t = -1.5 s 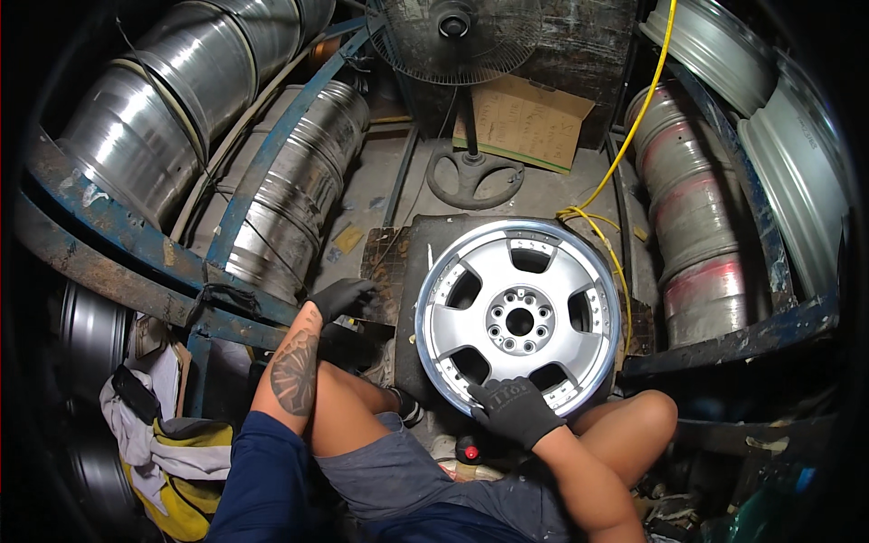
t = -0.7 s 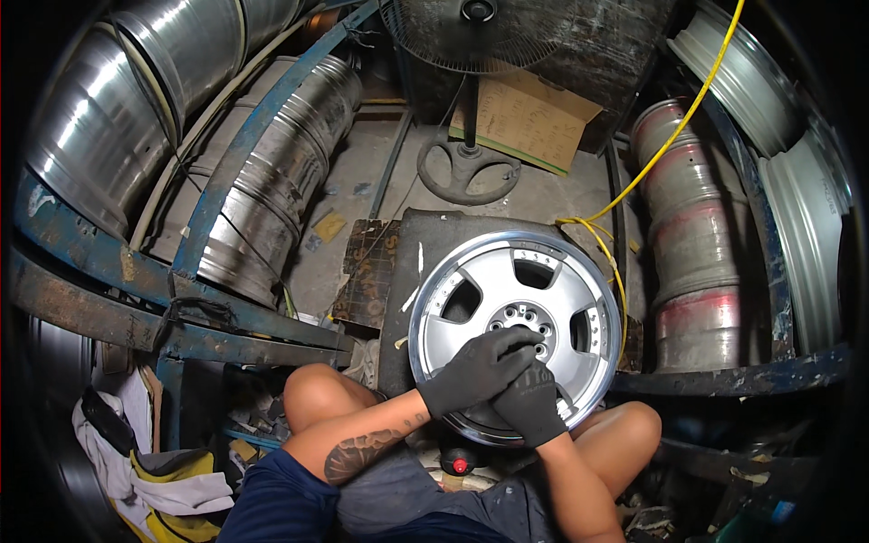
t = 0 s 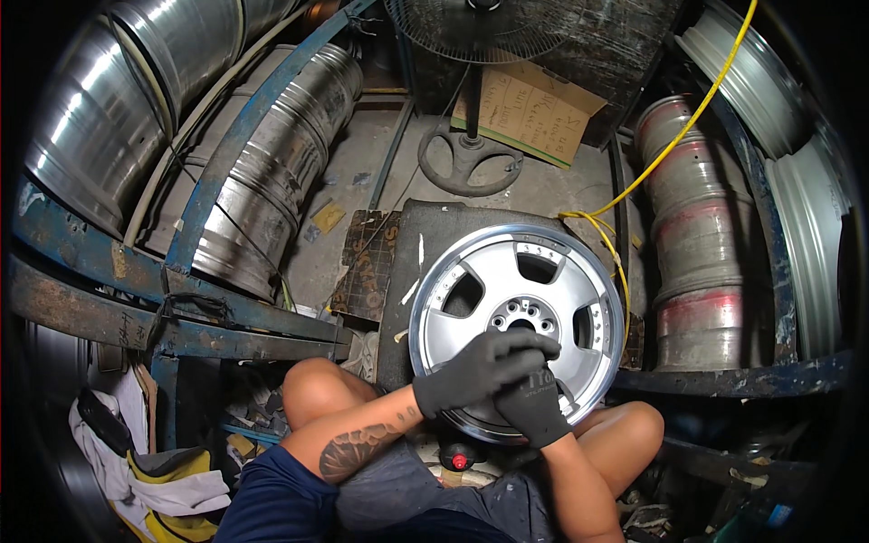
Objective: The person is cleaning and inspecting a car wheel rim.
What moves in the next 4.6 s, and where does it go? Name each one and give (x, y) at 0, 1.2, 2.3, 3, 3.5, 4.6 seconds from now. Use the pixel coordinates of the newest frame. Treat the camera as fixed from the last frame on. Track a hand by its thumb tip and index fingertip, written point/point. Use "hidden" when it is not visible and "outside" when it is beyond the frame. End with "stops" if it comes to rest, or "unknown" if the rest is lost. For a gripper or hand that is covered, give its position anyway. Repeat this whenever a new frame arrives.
left hand: (535, 362)/(549, 353) (523, 404)/(529, 402) (523, 363)/(524, 363) (485, 306)/(498, 280) (494, 309)/(508, 291) (504, 393)/(536, 366)
right hand: (491, 383)/(491, 357) (493, 409)/(484, 370) (510, 370)/(517, 327) (458, 397)/(487, 312) (441, 372)/(465, 320) (486, 399)/(480, 373)

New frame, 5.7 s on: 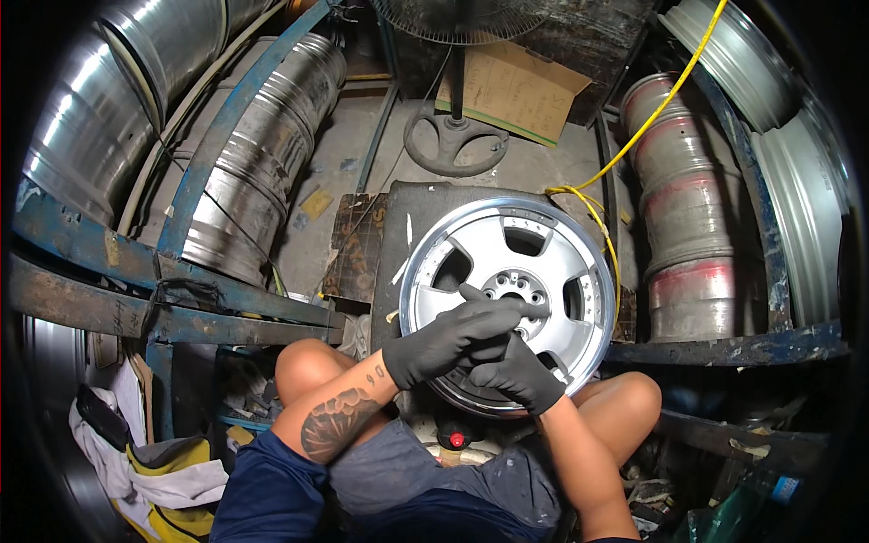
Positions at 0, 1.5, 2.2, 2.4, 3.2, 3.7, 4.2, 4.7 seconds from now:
left hand: (510, 332)/(535, 321) (424, 402)/(455, 445) (502, 381)/(515, 402) (520, 393)/(539, 400) (475, 288)/(498, 281) (512, 311)/(536, 335) (506, 296)/(515, 301) (490, 258)/(503, 279)
right hand: (466, 373)/(453, 326) (448, 429)/(413, 372) (490, 437)/(487, 452) (466, 418)/(449, 405) (474, 389)/(462, 398) (481, 337)/(472, 349) (497, 325)/(493, 335) (459, 345)/(479, 302)

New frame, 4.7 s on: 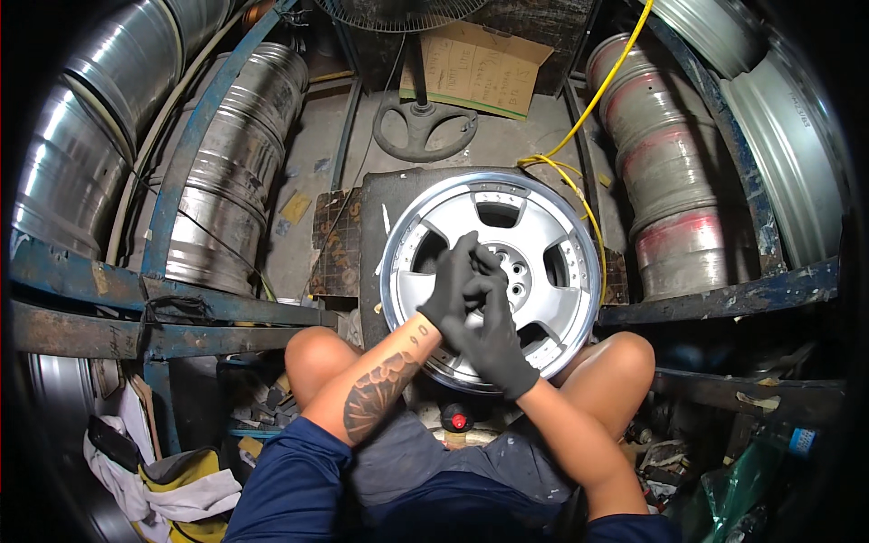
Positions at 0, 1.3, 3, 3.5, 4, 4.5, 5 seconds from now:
left hand: (469, 235)/(486, 254) (578, 350)/(534, 274) (445, 510)/(474, 492) (429, 483)/(473, 459) (447, 443)/(468, 447) (451, 404)/(469, 406) (455, 393)/(451, 381)
right hand: (445, 324)/(460, 279) (531, 282)/(529, 258) (460, 493)/(434, 478) (447, 469)/(422, 453) (461, 478)/(455, 470) (471, 440)/(458, 420) (553, 267)/(558, 224)

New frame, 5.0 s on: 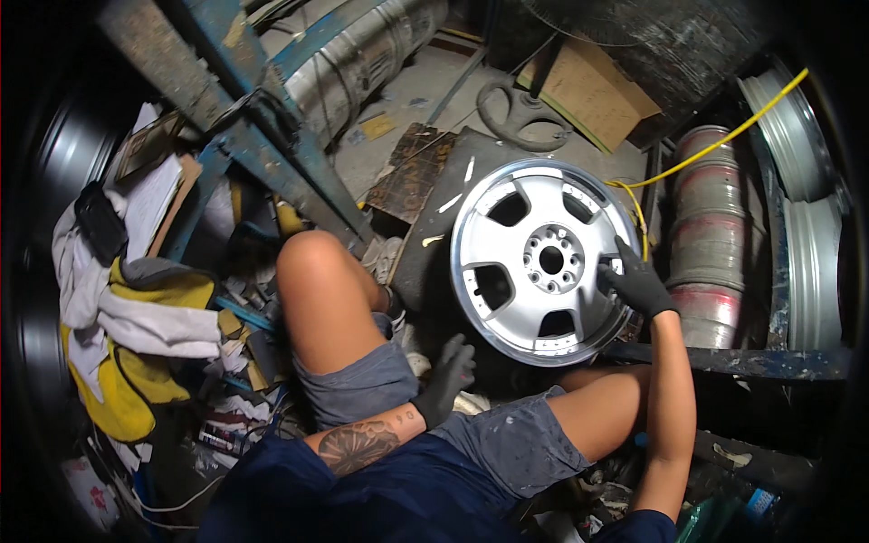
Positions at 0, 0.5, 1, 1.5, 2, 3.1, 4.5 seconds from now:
left hand: (469, 347)/(463, 338) (474, 298)/(450, 278) (479, 309)/(450, 282) (475, 292)/(456, 277) (464, 260)/(445, 237) (304, 393)/(301, 392) (264, 331)/(261, 317)
right hand: (604, 271)/(619, 241) (552, 295)/(578, 248) (513, 339)/(525, 280) (568, 271)/(606, 245) (553, 276)/(591, 245) (580, 295)/(580, 262) (538, 294)/(539, 266)

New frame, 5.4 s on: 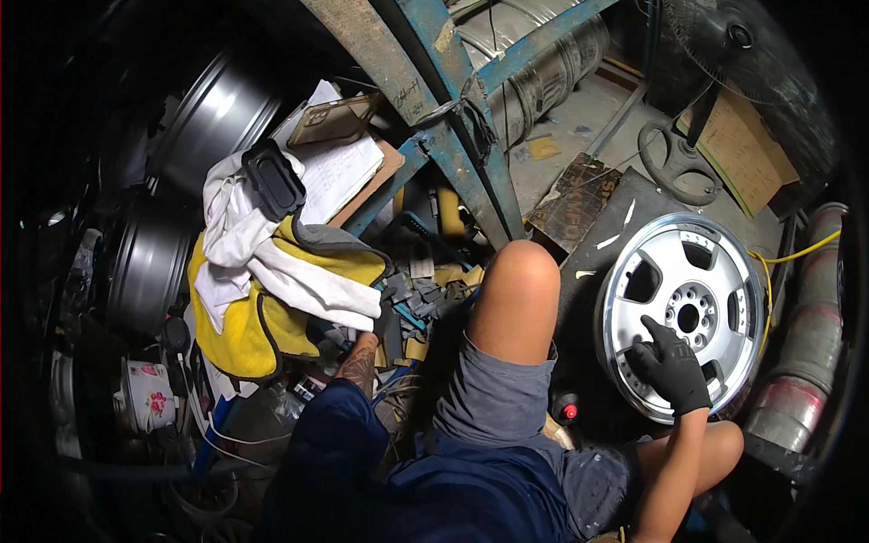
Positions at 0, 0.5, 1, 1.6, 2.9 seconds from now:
silver five-spoke wheel rim: (686, 318) (688, 319) (693, 323) (697, 323) (700, 298)
left hand: (380, 309)/(382, 296) (325, 327)/(327, 315) (381, 310)/(379, 300) (427, 393)/(434, 390) (692, 310)/(687, 312)
right hand: (638, 351)/(647, 322) (638, 367)/(645, 335) (688, 362)/(703, 336) (691, 384)/(708, 352) (677, 333)/(687, 323)

